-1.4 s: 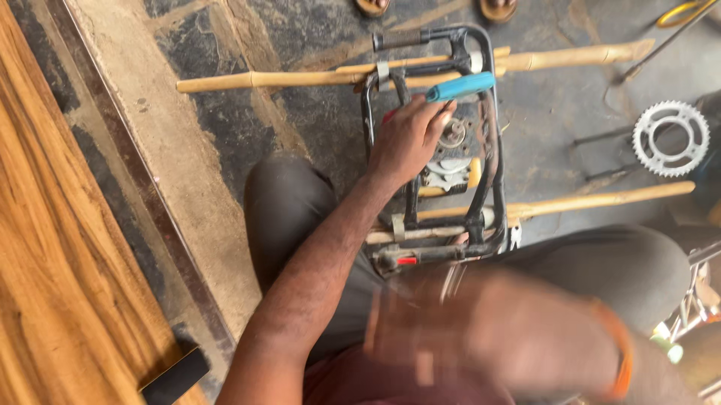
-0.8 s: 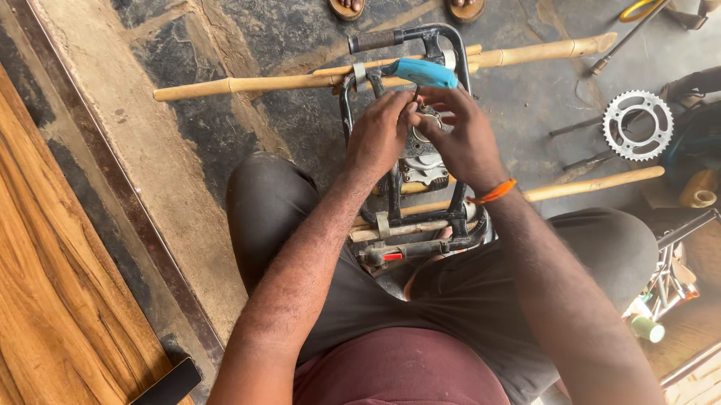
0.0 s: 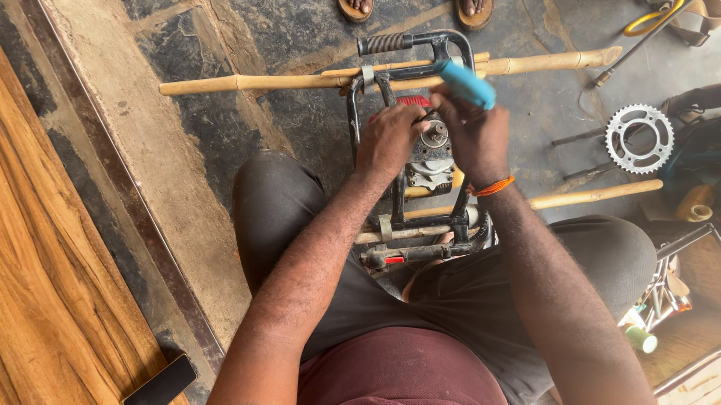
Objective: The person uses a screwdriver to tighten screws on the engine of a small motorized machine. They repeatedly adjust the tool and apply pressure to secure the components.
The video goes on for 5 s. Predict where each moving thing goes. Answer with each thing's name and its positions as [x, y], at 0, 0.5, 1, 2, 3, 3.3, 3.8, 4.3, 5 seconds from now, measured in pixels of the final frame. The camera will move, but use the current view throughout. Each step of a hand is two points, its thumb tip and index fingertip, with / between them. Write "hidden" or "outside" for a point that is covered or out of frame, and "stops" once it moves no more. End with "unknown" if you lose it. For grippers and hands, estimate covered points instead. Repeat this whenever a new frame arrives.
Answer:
blue T-handle screwdriver: [463, 85] [518, 70] [581, 47] [465, 79] [459, 81] [450, 71] [454, 71] [460, 69] [463, 74]
left hand: [431, 124]/[416, 120] [439, 124]/[434, 116] [414, 101]/[417, 107] [440, 109]/[440, 101] [447, 108]/[442, 97] [441, 108]/[435, 105] [443, 108]/[439, 95] stops
right hand: [432, 100]/[436, 88] [480, 75]/[478, 85] [531, 53]/[522, 61] [435, 97]/[464, 59] [467, 75]/[454, 62] [439, 77]/[457, 55] [465, 91]/[457, 48] [464, 84]/[457, 61] [453, 74]/[450, 70]

